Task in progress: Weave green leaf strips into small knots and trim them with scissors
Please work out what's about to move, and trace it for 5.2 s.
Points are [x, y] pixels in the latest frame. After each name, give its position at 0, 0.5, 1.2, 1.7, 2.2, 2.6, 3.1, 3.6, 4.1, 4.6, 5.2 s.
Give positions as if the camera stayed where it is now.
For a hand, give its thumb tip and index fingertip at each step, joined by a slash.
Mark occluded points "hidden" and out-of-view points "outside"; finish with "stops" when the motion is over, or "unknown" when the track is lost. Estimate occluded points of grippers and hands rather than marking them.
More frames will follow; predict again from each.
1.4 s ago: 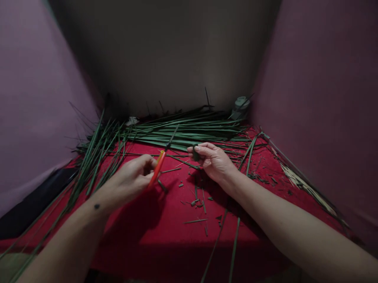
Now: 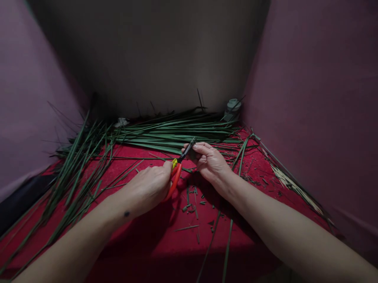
yellow and orange scissors: [177, 167] [175, 170] [127, 177] [125, 176] stops
short folded green leaf piece: [193, 154] [192, 156] [181, 174] [182, 170] [182, 161] [179, 159] [179, 156] [178, 154] [181, 155] [182, 156] [179, 152]
knotted green leaf with long strips: [252, 135] [252, 135] [252, 135] [252, 135] [252, 135] [252, 135] [252, 135] [246, 137] [255, 125] [221, 143] [172, 164]
left hand: [175, 183]/[169, 178] [172, 187]/[168, 186] [126, 183]/[118, 190] [182, 164]/[177, 170] [178, 155]/[174, 162] [178, 157]/[173, 164] [176, 153]/[170, 160] [175, 151]/[170, 158] [177, 153]/[172, 160] [179, 154]/[174, 160] [172, 149]/[170, 154]
right hand: [194, 147]/[198, 147] [191, 148]/[196, 148] [177, 170]/[178, 172] [177, 167]/[179, 170] [182, 163]/[184, 165] [180, 164]/[184, 165] [186, 156]/[187, 158] [255, 137]/[253, 135] [261, 127]/[260, 126] [233, 137]/[229, 135] [187, 146]/[189, 152]

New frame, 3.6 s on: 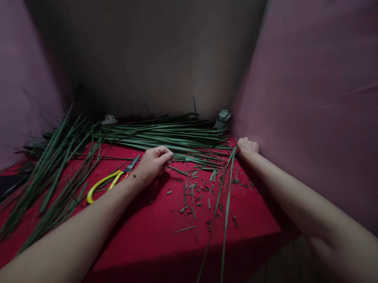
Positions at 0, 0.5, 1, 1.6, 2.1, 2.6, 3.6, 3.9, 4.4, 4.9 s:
short folded green leaf piece: [178, 156] [181, 158] [183, 159] [182, 154] [182, 155] [184, 157] [186, 159] [187, 162] [194, 167] [194, 169]
knotted green leaf with long strips: [236, 145] [244, 135] [229, 147] [195, 162] [197, 165] [199, 166] [196, 171] [192, 172] [195, 175] [196, 178]
left hand: [175, 154]/[170, 160] [177, 156]/[172, 162] [180, 156]/[174, 163] [177, 152]/[172, 156] [178, 153]/[174, 157] [179, 155]/[175, 159] [181, 157]/[177, 162] [185, 160]/[180, 165] [189, 169]/[188, 166] [189, 172]/[187, 172]
right hand: [243, 145]/[241, 144] [249, 138]/[248, 137] [234, 143]/[229, 142] [195, 149]/[194, 154] [189, 155]/[189, 155] [192, 155]/[191, 157] [190, 162]/[190, 159] [185, 163]/[186, 160] [188, 168]/[192, 163] [187, 170]/[192, 164]

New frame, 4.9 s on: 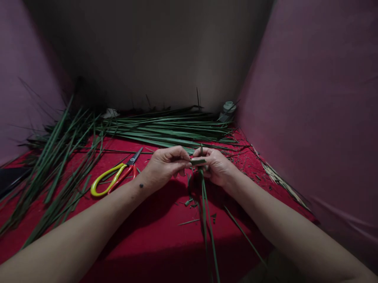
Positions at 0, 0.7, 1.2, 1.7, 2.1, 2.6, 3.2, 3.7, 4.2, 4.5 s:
short folded green leaf piece: [198, 161] [191, 152] [193, 155] [193, 156] [195, 156] [196, 155] [193, 157] [196, 149] [194, 148] [194, 151]
knotted green leaf with long strips: [201, 169] [191, 163] [187, 170] [185, 171] [186, 170] [189, 167] [186, 172] [191, 162] [190, 161] [186, 158]
left hand: [193, 165]/[191, 164] [189, 157]/[186, 158] [190, 162]/[185, 161] [190, 161]/[186, 150] [192, 162]/[187, 151] [191, 161]/[187, 159] [189, 164]/[187, 161] [190, 161]/[189, 154] [188, 162]/[192, 166] [186, 155]/[188, 156]
right hand: [191, 162]/[196, 156] [193, 158]/[195, 153] [188, 164]/[193, 163] [187, 167]/[189, 163] [190, 160]/[191, 162] [189, 160]/[189, 163] [186, 165]/[187, 167] [189, 155]/[194, 156] [186, 156]/[196, 154] [186, 158]/[192, 155]

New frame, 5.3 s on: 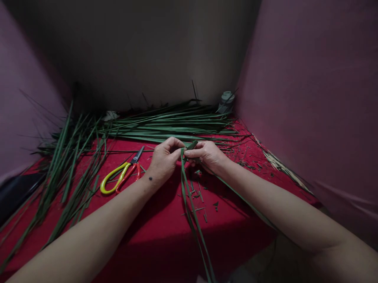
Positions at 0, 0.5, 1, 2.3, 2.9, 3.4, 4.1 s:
short folded green leaf piece: [191, 145] [189, 152] [188, 155] [199, 142] [200, 140] [197, 143] [197, 147]
knotted green leaf with long strips: [183, 153] [185, 161] [185, 163] [193, 149] [192, 148] [190, 151] [191, 153]
left hand: [187, 149]/[185, 150] [177, 136]/[175, 139] [133, 113]/[130, 117] [134, 122]/[140, 121] [179, 148]/[176, 151] [183, 147]/[182, 140] [187, 149]/[191, 149]
right hand: [184, 154]/[188, 152] [181, 161]/[188, 160] [183, 167]/[187, 165] [192, 150]/[198, 149] [192, 147]/[197, 147] [189, 151]/[192, 150] [190, 153]/[188, 155]

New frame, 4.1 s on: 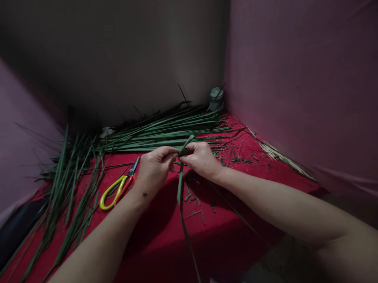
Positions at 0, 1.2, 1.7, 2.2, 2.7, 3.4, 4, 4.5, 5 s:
short folded green leaf piece: [187, 151] [186, 155] [186, 153] [187, 148] [187, 149] [181, 152] [191, 140] [193, 137] [187, 144]
knotted green leaf with long strips: [181, 157] [180, 158] [180, 154] [176, 150] [174, 152] [174, 157] [182, 149] [183, 148] [179, 152]
left hand: [177, 154]/[181, 153] [177, 154]/[176, 161] [175, 151]/[177, 153] [173, 150]/[171, 158] [172, 154]/[169, 158] [175, 165]/[169, 171] [180, 166]/[171, 174] [174, 153]/[173, 161] [180, 156]/[179, 156]
right hand: [181, 158]/[179, 160] [179, 160]/[179, 164] [179, 158]/[179, 161] [180, 152]/[178, 152] [179, 153]/[178, 152] [174, 161]/[175, 156] [184, 147]/[184, 144] [186, 146]/[188, 144] [181, 153]/[185, 150]

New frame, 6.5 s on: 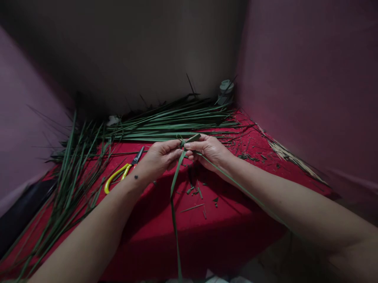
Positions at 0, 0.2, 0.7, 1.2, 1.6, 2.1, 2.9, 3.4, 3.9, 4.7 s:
left hand: [187, 150]/[190, 151] [184, 151]/[187, 148] [186, 145]/[182, 151] [182, 146]/[182, 152] [181, 146]/[178, 158] [183, 149]/[182, 154] [187, 153]/[188, 150] [185, 153]/[182, 156] [187, 153]/[184, 153] [185, 149]/[177, 152]

